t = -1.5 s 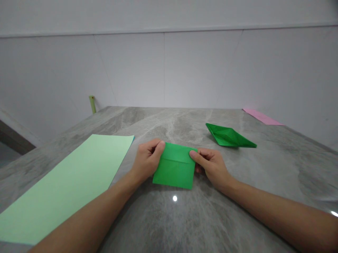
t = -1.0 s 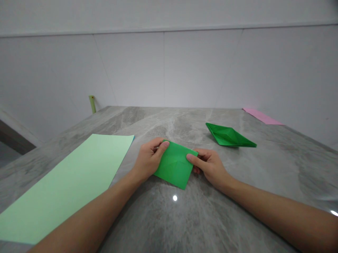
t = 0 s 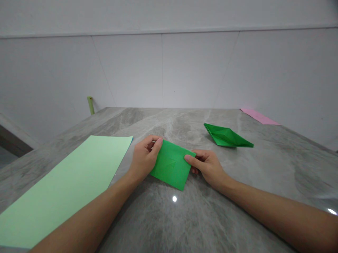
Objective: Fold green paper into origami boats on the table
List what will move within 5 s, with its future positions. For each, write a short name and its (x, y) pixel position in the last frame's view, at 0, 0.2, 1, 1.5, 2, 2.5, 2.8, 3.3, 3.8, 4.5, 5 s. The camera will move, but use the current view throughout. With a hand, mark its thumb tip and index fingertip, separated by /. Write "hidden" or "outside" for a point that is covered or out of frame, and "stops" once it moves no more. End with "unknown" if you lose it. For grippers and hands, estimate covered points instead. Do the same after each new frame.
folded green paper square: (173, 164) (172, 165) (171, 167) (175, 161) (176, 162) (178, 166) (178, 169) (178, 167) (182, 153) (182, 152) (182, 150)
left hand: (162, 140)/(163, 145) (162, 140)/(162, 146) (162, 141)/(165, 145) (173, 150)/(173, 154) (176, 160)/(175, 162) (178, 164)/(174, 167) (179, 166)/(175, 168) (179, 166)/(176, 167) (171, 148)/(167, 149) (157, 140)/(157, 146) (161, 143)/(157, 151)
right hand: (184, 157)/(188, 167) (184, 158)/(189, 168) (184, 158)/(190, 170) (186, 153)/(193, 166) (184, 157)/(191, 167) (182, 162)/(190, 169) (181, 164)/(186, 170) (181, 164)/(187, 169) (188, 151)/(197, 162) stops

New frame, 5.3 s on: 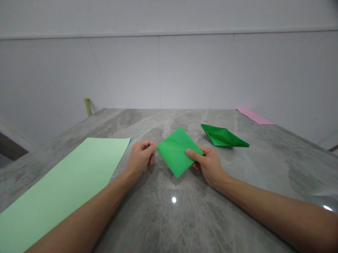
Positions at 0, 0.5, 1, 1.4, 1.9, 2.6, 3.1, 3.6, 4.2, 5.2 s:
folded green paper square: (179, 152) (178, 155) (176, 158) (174, 166) (172, 172) (172, 175) (173, 169) stops
left hand: (159, 146)/(154, 153) (164, 148)/(163, 155) (165, 150)/(165, 133) (170, 154)/(167, 135) (167, 151)/(160, 155) (171, 160)/(164, 164) (168, 160)/(169, 152) (165, 153)/(164, 148) (162, 151)/(163, 152) (161, 151)/(164, 152)
right hand: (186, 151)/(193, 160) (184, 153)/(193, 162) (183, 155)/(190, 164) (179, 164)/(185, 171) (177, 166)/(188, 174) (178, 164)/(187, 173) (178, 163)/(185, 172) (177, 165)/(189, 174) stops

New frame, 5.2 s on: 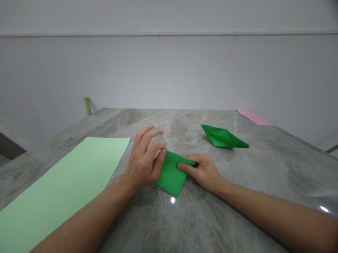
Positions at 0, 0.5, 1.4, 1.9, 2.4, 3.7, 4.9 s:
left hand: (162, 151)/(165, 152) (162, 151)/(166, 153) (161, 150)/(165, 151) (159, 148)/(162, 149) (155, 145)/(157, 131) (126, 130)/(148, 131) (152, 142)/(150, 143)

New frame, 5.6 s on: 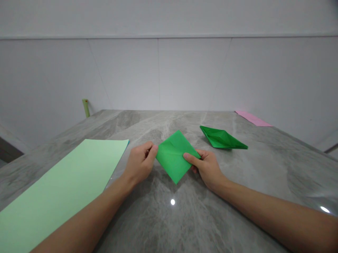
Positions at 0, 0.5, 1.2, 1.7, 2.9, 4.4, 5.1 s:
folded green paper square: (177, 157) (174, 157) (173, 161) (180, 142) (177, 149) (171, 159) (174, 159)
left hand: (158, 147)/(152, 160) (158, 143)/(156, 151) (168, 148)/(167, 150) (173, 151)/(173, 147) (170, 152)/(163, 161) (171, 153)/(166, 150) (173, 156)/(171, 154)
right hand: (183, 155)/(192, 166) (180, 162)/(187, 172) (178, 169)/(181, 176) (181, 156)/(192, 171) (180, 159)/(192, 170) (178, 164)/(181, 171) (180, 161)/(182, 166)

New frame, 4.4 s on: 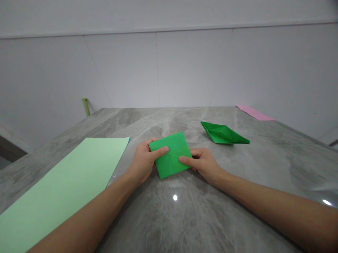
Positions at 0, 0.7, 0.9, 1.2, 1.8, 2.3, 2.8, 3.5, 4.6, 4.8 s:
folded green paper square: (171, 155) (175, 154) (175, 156) (177, 159) (173, 163) (176, 164) (175, 158) stops
left hand: (171, 149)/(166, 146) (174, 151)/(172, 150) (175, 153)/(173, 153) (177, 157)/(176, 157) (175, 155)/(173, 155) (171, 152)/(167, 150) (172, 153)/(170, 150) (172, 153)/(171, 151) (172, 148)/(175, 153) (168, 143)/(173, 150)
right hand: (179, 159)/(182, 167) (180, 156)/(182, 162) (179, 157)/(181, 161) (179, 159)/(178, 159) (182, 155)/(180, 158) (184, 152)/(185, 150) (187, 149)/(188, 146) (187, 152)/(186, 142) (188, 148)/(193, 150) (186, 151)/(192, 147)

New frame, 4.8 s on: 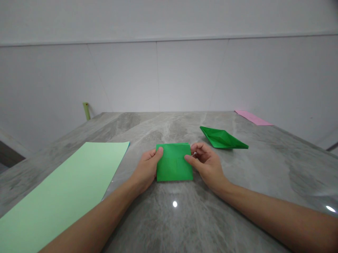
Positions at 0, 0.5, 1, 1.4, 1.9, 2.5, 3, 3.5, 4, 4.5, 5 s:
left hand: (168, 148)/(172, 155) (167, 146)/(172, 153) (174, 156)/(178, 163) (178, 157)/(182, 163) (169, 150)/(171, 159) (161, 146)/(162, 157) (161, 147)/(162, 154) (178, 161)/(178, 170) (178, 160)/(179, 169) (178, 160)/(181, 166) (165, 147)/(187, 156)
right hand: (186, 156)/(191, 152) (187, 155)/(188, 151) (186, 156)/(185, 158) (186, 157)/(185, 158) (184, 158)/(182, 159) (183, 160)/(183, 162) (184, 159)/(186, 163) (185, 159)/(186, 161) (184, 161)/(178, 160) (190, 166)/(173, 162) (188, 168)/(173, 161)

